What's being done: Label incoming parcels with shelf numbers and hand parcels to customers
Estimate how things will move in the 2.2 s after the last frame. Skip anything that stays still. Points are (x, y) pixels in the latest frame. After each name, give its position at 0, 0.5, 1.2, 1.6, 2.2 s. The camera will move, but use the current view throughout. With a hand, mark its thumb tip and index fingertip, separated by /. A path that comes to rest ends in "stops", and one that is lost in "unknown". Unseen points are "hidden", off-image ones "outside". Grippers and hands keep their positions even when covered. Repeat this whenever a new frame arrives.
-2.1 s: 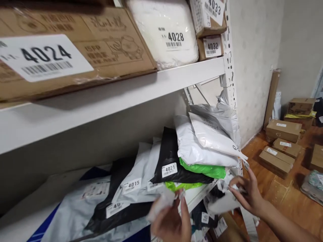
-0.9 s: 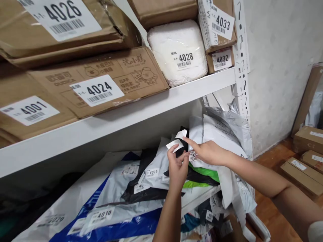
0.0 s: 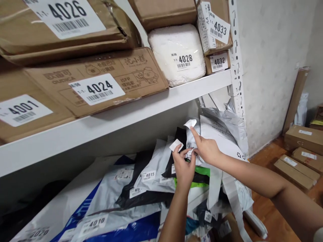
strip of numbered labels: (228, 188) (229, 179) (243, 147) (245, 146) (242, 152)
white DonMunk mailer bag: (221, 136) (218, 132) (231, 116) (231, 115) (227, 121)
number label 4026: (176, 145) (174, 144) (175, 150) (174, 153) (173, 156)
left hand: (192, 153)/(182, 145) (190, 150)/(178, 146) (192, 154)/(173, 153) (191, 158)/(171, 158) (187, 156)/(173, 160)
right hand: (195, 148)/(190, 128) (214, 143)/(226, 127) (231, 130)/(246, 116) (230, 129)/(244, 115) (229, 132)/(244, 116)

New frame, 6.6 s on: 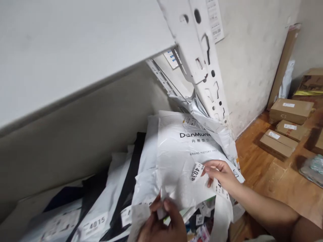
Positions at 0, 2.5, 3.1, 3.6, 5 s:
strip of numbered labels: (222, 208) outside outside outside hidden
white DonMunk mailer bag: (189, 158) (203, 181) (197, 156) (203, 153) (203, 153)
number label 4026: (140, 216) hidden (177, 185) (180, 175) hidden
number label 4038: (196, 173) hidden hidden (244, 233) hidden
left hand: (170, 200)/(158, 213) outside (175, 181)/(166, 169) (236, 228)/(225, 208) unknown
right hand: (203, 170)/(202, 174) outside (238, 213)/(256, 175) (243, 208)/(242, 211) unknown

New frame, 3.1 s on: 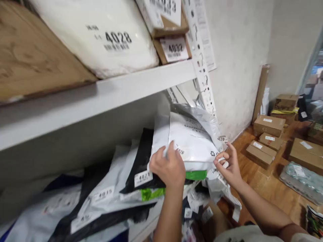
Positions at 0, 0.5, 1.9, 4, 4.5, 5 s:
strip of numbered labels: (226, 192) (240, 186) outside hidden hidden hidden
left hand: (178, 147)/(173, 141) (214, 174)/(209, 169) unknown
right hand: (215, 161)/(226, 143) (218, 162)/(219, 171) outside unknown

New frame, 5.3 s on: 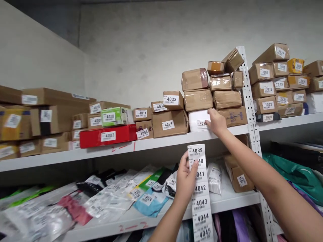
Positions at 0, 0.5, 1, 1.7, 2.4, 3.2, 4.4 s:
strip of numbered labels: (201, 195) (189, 182) (196, 162) (188, 165) (186, 157) (176, 149) (171, 165)
cardboard box with pink tape: (195, 79) (195, 79) (195, 79) (195, 79) (191, 79) (193, 77) (184, 37)
number label 4039: (196, 151) (192, 139) (190, 109) (193, 102) stops
number label 4040: (198, 162) (189, 151) (186, 118) (181, 117) (190, 79) hidden hidden
number label 4041: (199, 175) (191, 162) (193, 127) (187, 125) (190, 135) hidden hidden
number label 4042: (200, 189) (191, 172) (195, 137) (187, 137) (188, 144) hidden hidden
number label 4043: (201, 203) (190, 183) (196, 148) (187, 147) (187, 153) hidden hidden
number label 4044: (202, 218) (189, 194) (196, 159) (187, 157) (186, 162) hidden hidden
left hand: (199, 159)/(192, 151) (192, 139)/(193, 139) (192, 124)/(190, 127) (186, 116)/(185, 123) (184, 140)/(170, 146) (169, 138)/(160, 147) (164, 152)/(154, 161)
right hand: (205, 122)/(205, 117) (192, 140)/(195, 138) (193, 105)/(193, 106) (185, 115)/(190, 114) (195, 83)/(191, 74) (178, 78)/(191, 71) (188, 76)/(198, 46)

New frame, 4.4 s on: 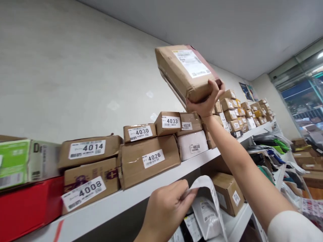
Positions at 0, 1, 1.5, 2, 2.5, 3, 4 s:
strip of numbered labels: (211, 195) (224, 208) (213, 205) (209, 205) (206, 213) (240, 208) (235, 182)
cardboard box with pink tape: (188, 73) (199, 85) (174, 95) (177, 101) (180, 101) stops
number label 4041: hidden hidden hidden (199, 181) (191, 170) (219, 165) (217, 137)
number label 4042: hidden hidden hidden (207, 200) (197, 188) (224, 176) (221, 143)
number label 4043: hidden hidden hidden (215, 219) (205, 205) (230, 188) (223, 152)
number label 4044: hidden hidden hidden (223, 236) (211, 223) (235, 199) (227, 160)
left hand: (192, 185)/(179, 208) (202, 192)/(189, 217) (195, 200)/(182, 228) (183, 186)/(176, 209) (189, 175)/(189, 181) (224, 167)/(219, 167) (222, 146)/(220, 147)
right hand: (189, 102)/(203, 82) (203, 119)/(213, 104) (170, 89)/(188, 80) (162, 94)/(181, 91) (194, 125)/(196, 114) (221, 164)/(219, 160) (219, 138)/(217, 135)

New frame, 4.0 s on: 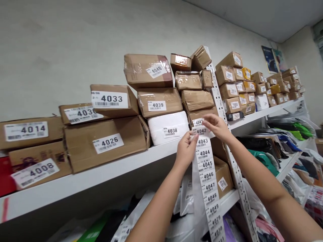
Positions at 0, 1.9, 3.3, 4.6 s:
strip of numbered labels: (208, 182) (204, 151) (189, 151) (217, 149)
number label 4042: (201, 131) (196, 99) stops
number label 4043: (202, 142) (189, 80) stops
number label 4044: (204, 153) (179, 95) (177, 60) (182, 59)
left hand: (200, 135)/(200, 135) (183, 98)/(184, 104) (179, 105)/(177, 110) (210, 102)/(205, 101)
right hand: (199, 124)/(200, 120) (188, 75)/(187, 68) (183, 58)/(182, 52) (202, 100)/(207, 97)

